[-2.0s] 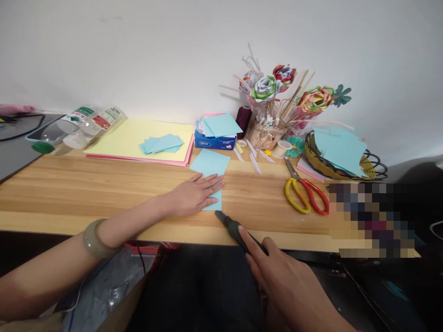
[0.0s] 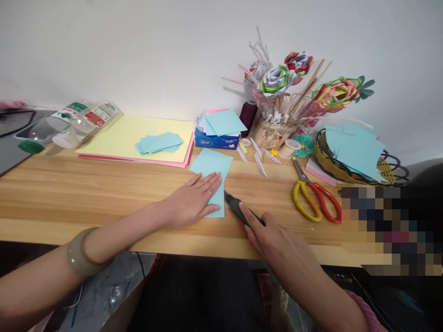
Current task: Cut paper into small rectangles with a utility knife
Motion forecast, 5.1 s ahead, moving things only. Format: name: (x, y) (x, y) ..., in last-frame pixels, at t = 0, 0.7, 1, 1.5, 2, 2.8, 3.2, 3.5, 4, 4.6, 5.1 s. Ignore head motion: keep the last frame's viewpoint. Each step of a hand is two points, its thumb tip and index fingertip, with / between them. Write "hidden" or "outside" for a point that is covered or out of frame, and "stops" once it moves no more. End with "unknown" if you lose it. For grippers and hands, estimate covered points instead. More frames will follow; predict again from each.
dark green utility knife: (244, 212) (244, 198) (252, 183) (260, 167) (261, 178) stops
light blue paper: (215, 200) (216, 201) (216, 200) (216, 196) (167, 142) (173, 141) stops
light blue paper rectangle: hidden hidden hidden hidden (215, 197) (203, 177) (153, 137) (161, 140) stops
light blue paper: (212, 163) (212, 163) (212, 163) (212, 163) (212, 163) (212, 163) (208, 180) (216, 196) (220, 213) stops
left hand: (220, 208)/(222, 180) (220, 207)/(223, 180) (219, 204)/(222, 178) (206, 186)/(210, 181) (155, 141)/(147, 145) (194, 176)/(200, 174) (150, 127)/(151, 122) (201, 228)/(209, 197) (199, 213)/(204, 214) (197, 210)/(194, 208) (198, 208)/(198, 215)
right hand: (252, 230)/(241, 206) (249, 210)/(242, 191) (257, 195)/(254, 177) (262, 178)/(264, 160) (227, 185)/(228, 170) (208, 189)/(201, 169) (212, 201)/(211, 185) (229, 213)/(218, 203) (243, 219)/(241, 203) (240, 216)/(241, 214) (243, 214)/(239, 220)

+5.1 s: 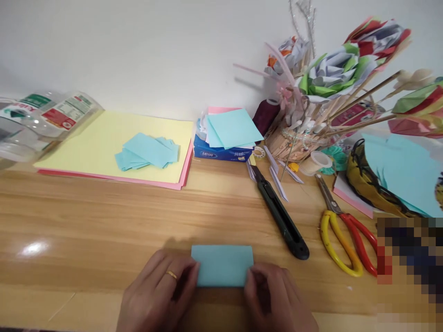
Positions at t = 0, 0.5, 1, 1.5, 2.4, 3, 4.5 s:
light blue paper: (222, 266) (221, 266) (221, 266) (221, 266) (222, 265) (223, 263) (213, 290)
left hand: (193, 264)/(193, 270) (194, 265)/(195, 258) (191, 268)/(198, 252) (189, 269)/(198, 253) (201, 285)/(221, 269) (207, 296)/(220, 271) (163, 292)/(194, 312)
right hand: (256, 272)/(249, 274) (252, 272)/(246, 266) (250, 273)/(244, 249) (250, 273)/(245, 250) (250, 276)/(243, 251) outside/(222, 283) outside/(254, 291)

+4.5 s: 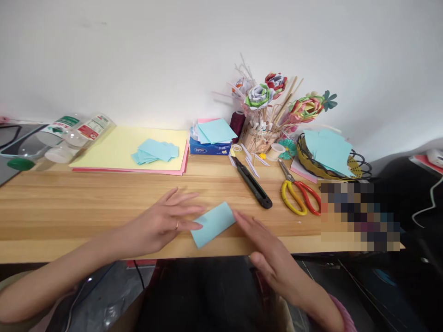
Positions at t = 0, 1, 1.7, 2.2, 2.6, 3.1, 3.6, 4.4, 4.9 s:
dark green utility knife: (253, 184) (248, 243) (251, 260) (244, 255) (242, 254) (242, 253) (243, 253) (245, 253) (245, 244)
light blue paper: (213, 225) (211, 207) stops
left hand: (182, 221)/(201, 228) (198, 214)/(207, 208) (204, 210)/(207, 210) (201, 211)/(207, 211) (203, 196)/(215, 198) (214, 210)/(222, 198) (215, 212)/(222, 198) stops
right hand: (246, 255)/(236, 214) (269, 268)/(252, 238) (275, 282)/(256, 252) (260, 277)/(243, 245) (257, 273)/(242, 245) (257, 274)/(243, 244) (258, 274)/(243, 244) (263, 273)/(246, 243) (257, 263)/(243, 234)

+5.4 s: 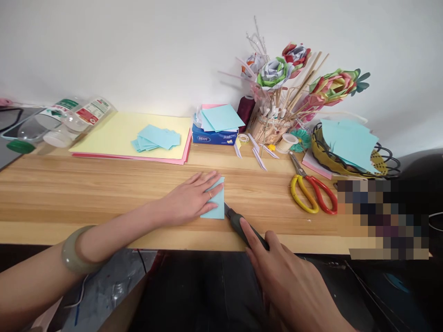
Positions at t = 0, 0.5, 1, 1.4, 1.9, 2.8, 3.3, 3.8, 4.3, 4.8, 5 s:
dark green utility knife: (246, 231) (243, 208) (247, 178) (244, 158) (249, 163) stops
light blue paper: (215, 200) (215, 199) (215, 200) (209, 189) (163, 139) (157, 140) stops
light blue paper: (223, 117) (223, 117) (223, 117) (223, 117) (223, 117) (210, 152) (216, 200) stops
left hand: (217, 206)/(223, 186) (218, 206)/(222, 182) (216, 204)/(220, 176) (211, 190)/(215, 174) (164, 124)/(138, 105) (205, 176)/(207, 157) (198, 210)/(203, 212) (196, 195)/(197, 200) (196, 197)/(195, 203) stops
right hand: (261, 252)/(244, 221) (251, 224)/(242, 200) (251, 191)/(247, 173) (246, 171)/(252, 148) (239, 152)/(241, 137) (220, 165)/(214, 166) (234, 210)/(229, 210) (238, 197)/(242, 189) (236, 200)/(241, 197) (236, 198)/(240, 199) (235, 197)/(239, 202)

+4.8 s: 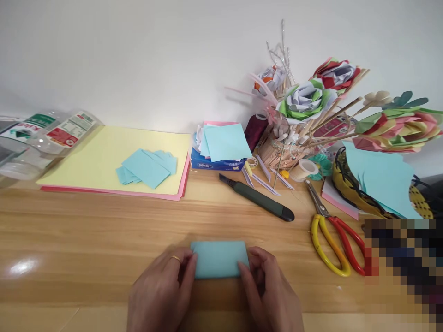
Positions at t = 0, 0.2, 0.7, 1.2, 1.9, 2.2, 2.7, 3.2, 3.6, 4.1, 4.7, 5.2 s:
light blue paper: (219, 259) (219, 259) (217, 257) (218, 258) (218, 258) (217, 257) (217, 258) (220, 260) (216, 261) (213, 267) (205, 268) (195, 277)
left hand: (190, 256)/(190, 256) (190, 254)/(190, 259) (189, 253)/(185, 266) (189, 252)/(184, 265) (186, 258)/(193, 251) (184, 263)/(202, 243) (181, 261)/(203, 245) (214, 267)/(223, 254) (210, 299)/(216, 268) (177, 302)/(198, 276) (221, 327)/(228, 282) (157, 326)/(174, 298)
right hand: (244, 262)/(248, 254) (242, 260)/(246, 257) (242, 256)/(243, 264) (245, 257)/(243, 265) (244, 257)/(241, 260) (243, 260)/(239, 253) (242, 260)/(238, 254) (226, 277)/(230, 253) (187, 330)/(214, 261) outside/(224, 270) outside/(227, 272) outside/(244, 270)

